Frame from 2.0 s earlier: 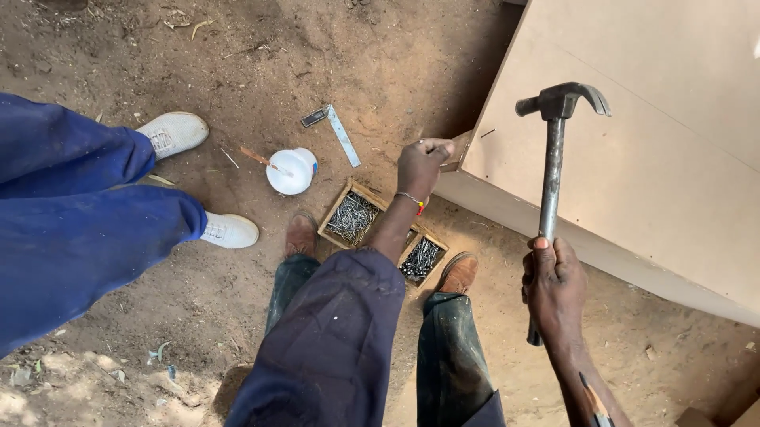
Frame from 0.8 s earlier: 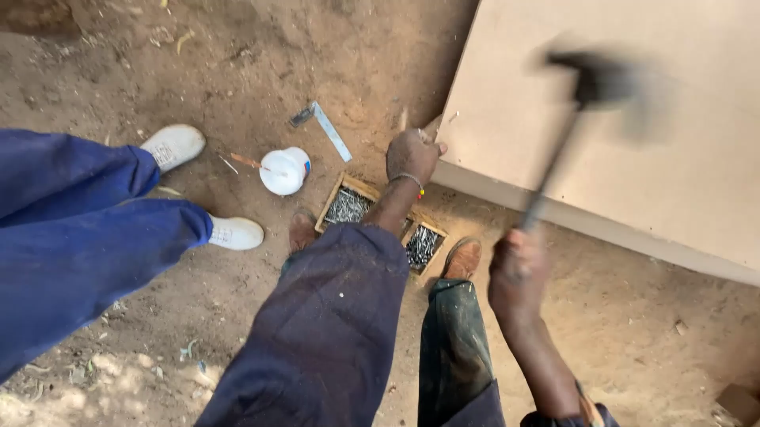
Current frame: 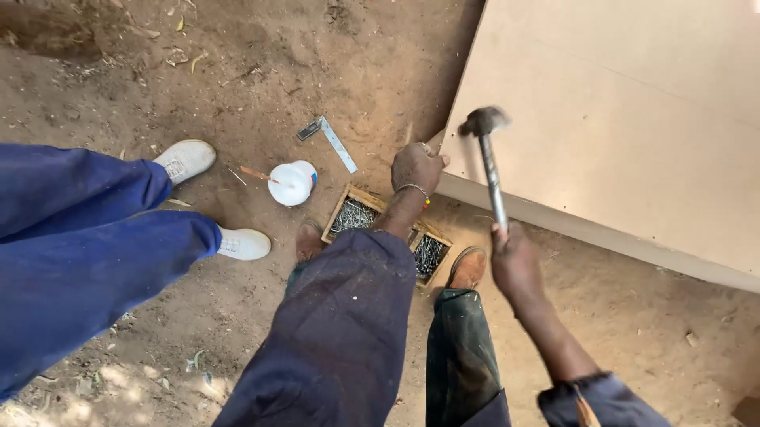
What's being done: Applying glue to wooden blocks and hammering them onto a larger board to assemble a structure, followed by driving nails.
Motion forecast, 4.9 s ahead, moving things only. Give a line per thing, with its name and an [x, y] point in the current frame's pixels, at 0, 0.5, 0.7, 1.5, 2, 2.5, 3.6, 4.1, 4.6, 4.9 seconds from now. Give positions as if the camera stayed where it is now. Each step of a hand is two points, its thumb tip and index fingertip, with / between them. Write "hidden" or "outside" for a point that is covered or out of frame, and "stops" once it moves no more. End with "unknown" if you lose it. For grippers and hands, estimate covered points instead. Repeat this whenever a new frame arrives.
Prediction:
claw hammer: [492, 178] [530, 134] [486, 186] [474, 198] [530, 181] [529, 194] [481, 198] [490, 192] [537, 172] [488, 193]
steel nail: hidden hidden hidden hidden [457, 236] [441, 134] [439, 142] [435, 145] [441, 148] [441, 148]
left hand: [445, 159]/[437, 159] [443, 158]/[437, 156] [448, 158]/[439, 155] [451, 241]/[452, 222] [454, 243]/[460, 240] [442, 143]/[445, 141] [430, 148]/[450, 143] [442, 146]/[445, 138] [448, 163]/[433, 157] [441, 166]/[429, 158]
right hand: [494, 221]/[496, 244] [517, 211]/[506, 233] [488, 220]/[490, 237] [450, 249]/[454, 255] [482, 229]/[478, 245] [507, 243]/[497, 257] [491, 246]/[492, 265] [497, 244]/[494, 262] [521, 240]/[509, 256] [500, 232]/[495, 256]

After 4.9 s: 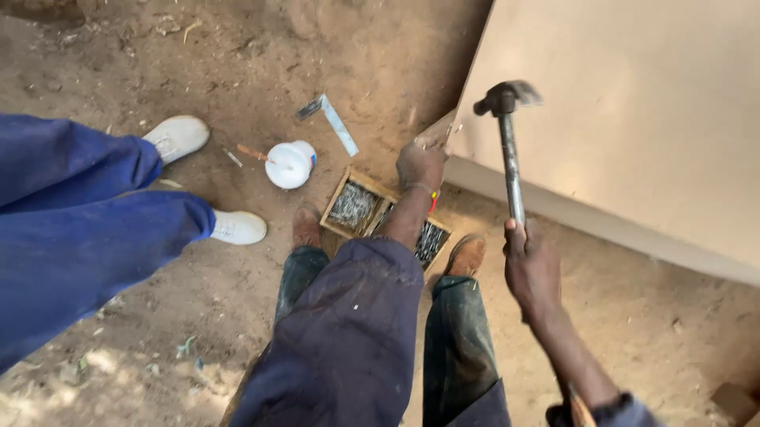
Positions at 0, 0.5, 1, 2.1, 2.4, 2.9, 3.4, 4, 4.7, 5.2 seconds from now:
claw hammer: [512, 176] [616, 138] [492, 184] [492, 166] [470, 174] [528, 177] [544, 184] [611, 159] [559, 169] [508, 167]
handful of nails: hidden hidden hidden [426, 220] [443, 238] hidden hidden hidden hidden hidden
steel nail: hidden hidden hidden hidden hidden [468, 208] [453, 127] [456, 131] [464, 114] [468, 115]
left hand: [458, 148]/[444, 140] [456, 150]/[444, 143] [457, 151]/[446, 142] [402, 168]/[459, 192] [438, 187]/[472, 201] [471, 212]/[470, 217] [445, 133]/[449, 139] [438, 136]/[445, 142] [448, 118]/[455, 125] [448, 121]/[457, 127]
right hand: [523, 217]/[515, 241] [545, 216]/[535, 235] [503, 225]/[505, 230] [464, 214]/[466, 222] [447, 216]/[451, 223] [485, 219]/[480, 229] [514, 227]/[512, 239] [580, 223]/[548, 226] [549, 215]/[536, 241] [523, 208]/[514, 229]

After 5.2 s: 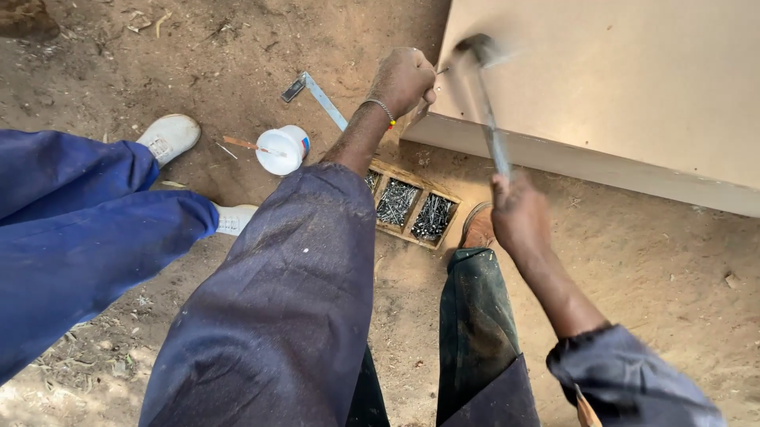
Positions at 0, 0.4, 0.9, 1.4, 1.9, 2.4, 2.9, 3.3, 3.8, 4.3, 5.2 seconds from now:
claw hammer: [489, 125] [532, 167] [525, 142] [522, 140] [440, 95] outside outside outside [423, 22] [393, 47] [346, 115]
left hand: [420, 82]/[430, 88] [383, 86]/[388, 96] [21, 259]/[49, 240] unknown
right hand: [511, 170]/[505, 195] [530, 215]/[514, 242] [517, 177]/[518, 208] [504, 173]/[489, 202] [400, 89]/[384, 93] outside outside outside [426, 14]/[434, 15] [414, 21]/[418, 16] [351, 109]/[353, 105]

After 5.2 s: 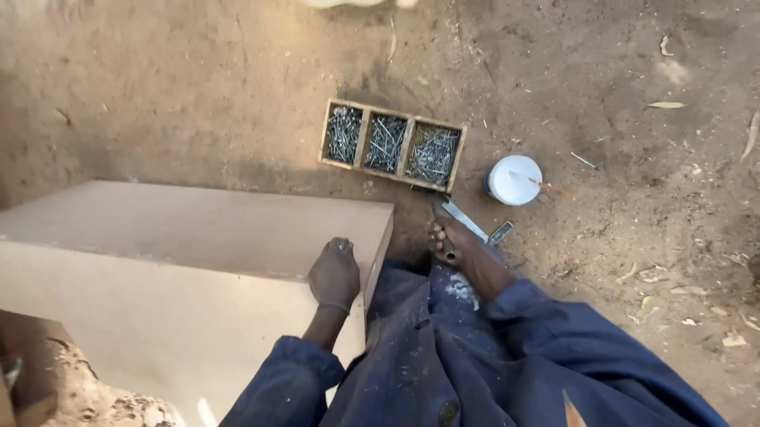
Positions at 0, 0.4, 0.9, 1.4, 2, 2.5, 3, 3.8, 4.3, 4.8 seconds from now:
claw hammer: [439, 216] [438, 210] [442, 218] [419, 213] [411, 213] [410, 188] [413, 203] [416, 213] [415, 189] [431, 167]
left hand: [349, 242]/[348, 245] [353, 238]/[351, 241] [387, 199]/[386, 198] [395, 202]/[392, 201] [396, 205]/[394, 205] [395, 209]/[394, 208] [394, 210]/[393, 209] [393, 207]/[390, 207] [394, 210]/[391, 212] [379, 205]/[376, 202]
right hand: [435, 221]/[433, 227] [431, 223]/[433, 227] [447, 237]/[450, 253] [432, 239]/[437, 248] [420, 236]/[430, 247] [416, 227]/[426, 237] [418, 234]/[427, 242] [426, 238]/[432, 246] [418, 224]/[429, 229] [423, 213]/[431, 217]

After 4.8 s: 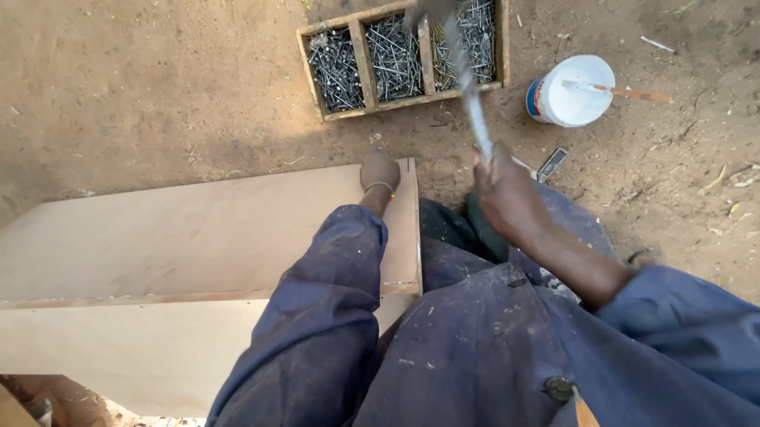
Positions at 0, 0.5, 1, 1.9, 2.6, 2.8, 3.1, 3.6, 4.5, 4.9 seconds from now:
claw hammer: [471, 101] [458, 176] [444, 183] [455, 217] [462, 222] [455, 212] [441, 192] [433, 201] [522, 48] [449, 135]
left hand: [387, 163]/[383, 160] [384, 166]/[380, 164] [384, 163]/[380, 167] [386, 163]/[385, 163] [384, 164]/[385, 165] [383, 165]/[384, 165] [384, 166]/[386, 166] [376, 162]/[378, 165] [394, 182]/[392, 188] [392, 187]/[394, 195]
right hand: [473, 171]/[479, 173] [476, 188]/[479, 199] [462, 220]/[476, 229] [456, 233]/[455, 244] [454, 234]/[451, 246] [458, 230]/[460, 244] [454, 223]/[467, 238] [457, 194]/[466, 205] [503, 141]/[497, 158] [460, 180]/[473, 190]

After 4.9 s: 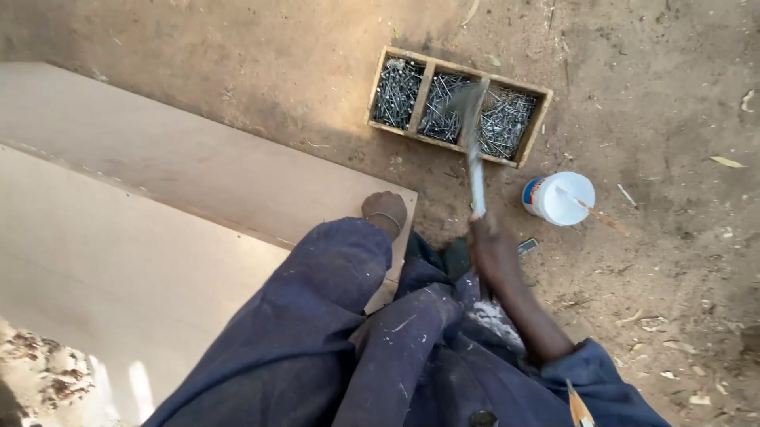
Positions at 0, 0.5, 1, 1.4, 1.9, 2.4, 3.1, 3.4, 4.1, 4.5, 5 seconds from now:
claw hammer: [476, 178] [476, 174] [508, 166] [456, 206] [468, 153] [499, 141] [475, 245] [465, 278] [505, 234] [526, 231] [677, 200]
steel nail: hidden hidden hidden hidden hidden [452, 184] [392, 244] [397, 250] [398, 249] [398, 261] [398, 261]
left hand: [396, 205]/[393, 213] [397, 208]/[394, 216] [398, 206]/[395, 214] [402, 198]/[397, 206] [446, 153]/[468, 176] [443, 187]/[439, 183] [398, 241]/[396, 234] [401, 247]/[399, 242] [396, 248]/[400, 250] [373, 232]/[385, 219] [360, 236]/[368, 223]
right hand: [472, 215]/[473, 230] [471, 217]/[469, 222] [496, 204]/[488, 224] [457, 238]/[457, 252] [450, 195]/[453, 198] [467, 187]/[469, 196] [499, 303]/[489, 300] [495, 335]/[508, 356] [511, 312]/[515, 334] [534, 300]/[536, 324] [592, 276]/[595, 280]

